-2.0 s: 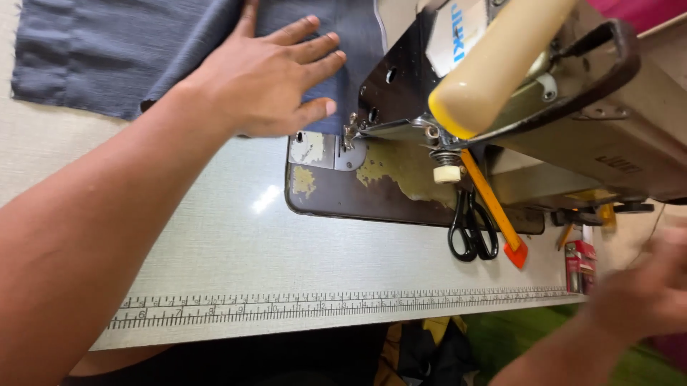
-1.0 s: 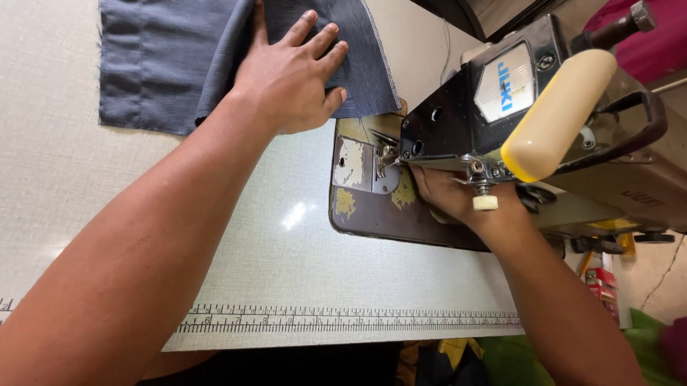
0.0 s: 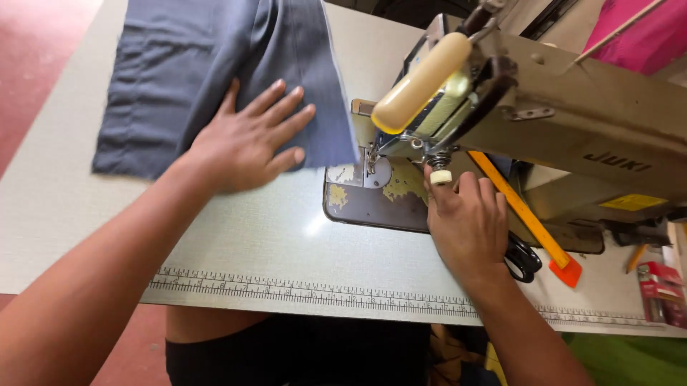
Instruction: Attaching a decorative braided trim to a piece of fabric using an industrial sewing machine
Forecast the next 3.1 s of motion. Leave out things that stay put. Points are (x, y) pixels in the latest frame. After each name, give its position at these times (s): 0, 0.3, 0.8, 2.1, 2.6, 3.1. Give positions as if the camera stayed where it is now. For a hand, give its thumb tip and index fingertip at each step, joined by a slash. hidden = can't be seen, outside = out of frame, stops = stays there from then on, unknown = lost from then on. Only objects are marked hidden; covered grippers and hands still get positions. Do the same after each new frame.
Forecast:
blue-gray fabric garment panel: (225, 80) (199, 142) (204, 169) (248, 247) (243, 237) (246, 236)
black-handled scissors: (481, 220) (487, 221) (485, 216) (392, 218) (367, 208) (351, 200)
left hand: (307, 151)/(313, 105) (283, 284)/(302, 221) (295, 263)/(296, 203) (281, 193)/(291, 166) (288, 175)/(289, 172) (289, 159)/(284, 163)
right hand: (438, 191)/(423, 167) (434, 194)/(444, 183) (433, 189)/(442, 179) (312, 212)/(333, 205) (303, 199)/(327, 193) (307, 174)/(329, 181)

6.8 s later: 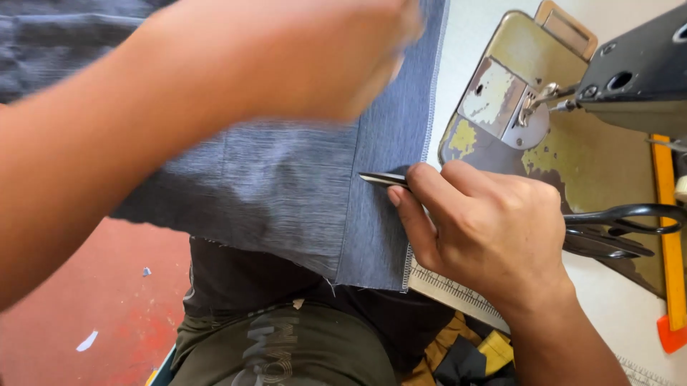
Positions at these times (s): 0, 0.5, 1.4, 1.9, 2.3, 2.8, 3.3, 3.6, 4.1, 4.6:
blue-gray fabric garment panel: (258, 150) (220, 83) (267, 31) outside outside (323, 61) (252, 49) (209, 58) (262, 101) (290, 87)
black-handled scissors: (526, 209) (519, 212) (654, 350) (636, 328) (615, 313) (643, 325) (496, 316) (492, 381) (623, 253) (598, 215)
left hand: (384, 49)/(357, 60) (344, 225)/(371, 102) (295, 263)/(310, 295) outside outside (342, 15)/outside (186, 77)/outside (304, 74)/outside (378, 238)/(371, 227) (373, 233)/(393, 207)
right hand: (399, 182)/(434, 203) (389, 180)/(425, 201) (567, 258)/(578, 260) (558, 275)/(570, 270) (545, 282)/(560, 267) (551, 277)/(569, 261) (356, 289)/(357, 228) (338, 384)/(365, 364) (460, 198)/(492, 218) (447, 161)/(478, 178)

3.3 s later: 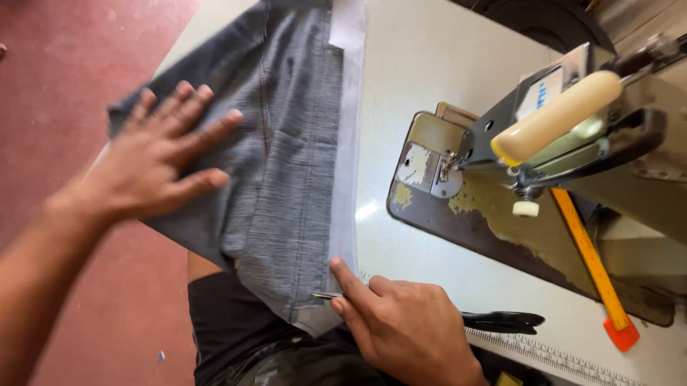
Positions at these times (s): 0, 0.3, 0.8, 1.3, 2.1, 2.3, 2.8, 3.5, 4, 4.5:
blue-gray fabric garment panel: (258, 161) (234, 170) (265, 190) (282, 180) (290, 200) (294, 196) (294, 193) (289, 190) (284, 183) (280, 187)
black-handled scissors: (435, 313) (433, 356) (501, 255) (488, 234) (469, 253) (467, 253) (463, 251) (459, 246) (460, 247) (453, 250)
left hand: (220, 182)/(234, 117) (289, 171)/(301, 118) (346, 267)/(341, 260) (343, 264)/(355, 245) (345, 263)/(354, 247) (345, 262)/(356, 243) (344, 262)/(355, 243) (343, 256)/(354, 236) (344, 245)/(351, 208) (346, 248)/(355, 204)
right hand: (337, 306)/(334, 264) (329, 375)/(347, 359) (399, 234)/(425, 246) (392, 212)/(415, 220) (384, 233)/(408, 245) (384, 231)/(406, 245) (381, 230)/(405, 245) (375, 230)/(400, 243) (377, 233)/(404, 249) (370, 240)/(397, 253)

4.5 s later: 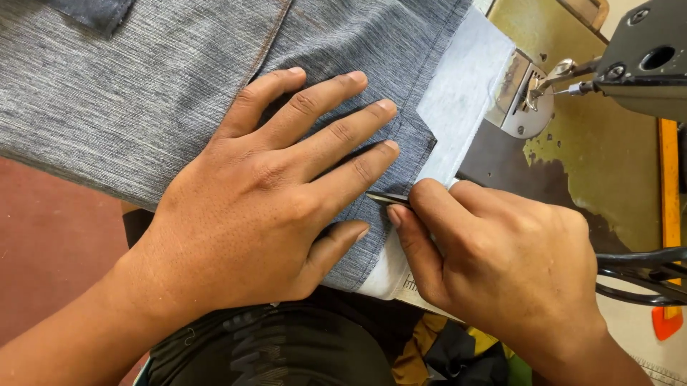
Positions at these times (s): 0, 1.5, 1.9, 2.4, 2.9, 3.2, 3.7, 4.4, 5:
blue-gray fabric garment panel: (247, 96) (244, 100) (246, 98) (245, 99) (244, 98) (243, 92) (265, 90) (251, 85) (247, 86)
left hand: (367, 225)/(391, 146) (364, 221)/(395, 141) (365, 221)/(389, 141) (367, 222)/(390, 141) (367, 220)/(391, 144) (380, 234)/(417, 112) (387, 227)/(432, 125) (385, 220)/(430, 124) (390, 221)/(429, 122)
right hand: (401, 204)/(443, 230) (396, 196)/(436, 224) (398, 199)/(440, 225) (396, 199)/(437, 224) (393, 194)/(431, 221) (411, 188)/(451, 221) (406, 193)/(447, 222) (403, 191)/(441, 216) (401, 197)/(446, 224)

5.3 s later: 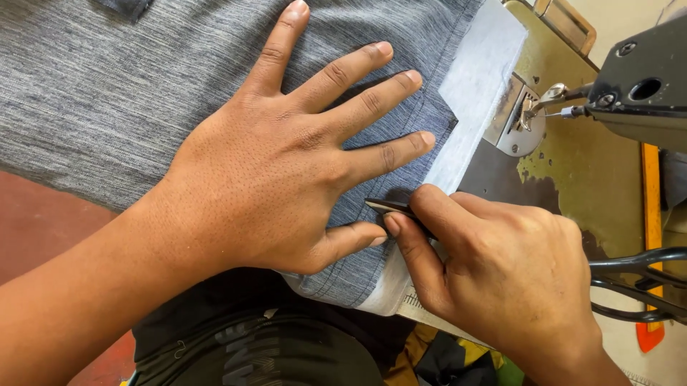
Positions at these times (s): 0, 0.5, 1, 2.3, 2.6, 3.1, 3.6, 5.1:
black-handled scissors: (550, 255) (551, 256) (549, 253) (551, 246) (552, 244) (547, 242) (546, 247) (541, 260)
left hand: (392, 237)/(429, 142) (388, 239)/(430, 141) (384, 254)/(422, 145) (384, 228)/(429, 114) (380, 231)/(426, 115) (380, 226)/(421, 113) (380, 228)/(422, 114) (374, 253)/(433, 128)
right hand: (399, 212)/(440, 239) (401, 212)/(439, 237) (396, 207)/(434, 233) (400, 189)/(441, 226) (401, 188)/(442, 225) (395, 190)/(440, 225) (391, 190)/(434, 222) (388, 217)/(432, 250)

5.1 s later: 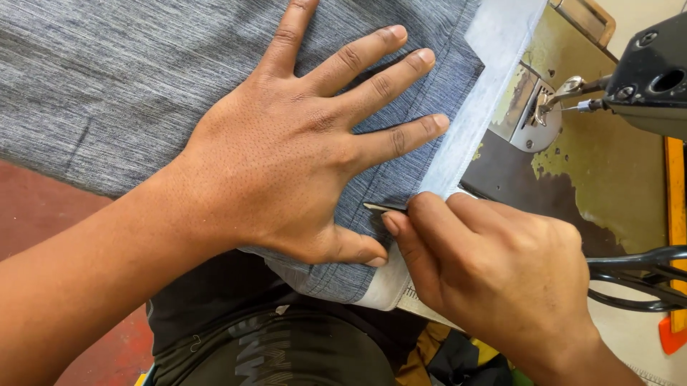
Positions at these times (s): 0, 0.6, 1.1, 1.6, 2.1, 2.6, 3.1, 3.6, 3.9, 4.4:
blue-gray fabric garment panel: (263, 96) (253, 100) (257, 96) (252, 93) (259, 91) (274, 105) (267, 115) (264, 109) (264, 109) (256, 113)
black-handled scissors: (553, 255) (547, 254) (550, 254) (565, 243) (577, 226) (560, 248) (548, 242) (545, 241) (543, 237) (540, 257)
left hand: (383, 248)/(442, 122) (388, 250)/(436, 118) (385, 249)/(438, 118) (377, 245)/(373, 91) (367, 240)/(398, 139) (362, 254)/(406, 152) (363, 253)/(403, 150) (361, 254)/(401, 150) (359, 254)/(399, 149) (369, 248)/(401, 132)
right hand: (397, 212)/(441, 245) (390, 216)/(434, 241) (391, 214)/(436, 245) (393, 190)/(439, 224) (410, 163)/(455, 199) (402, 199)/(448, 232) (398, 195)/(441, 230) (396, 194)/(437, 226) (393, 192)/(432, 220) (388, 212)/(436, 247)

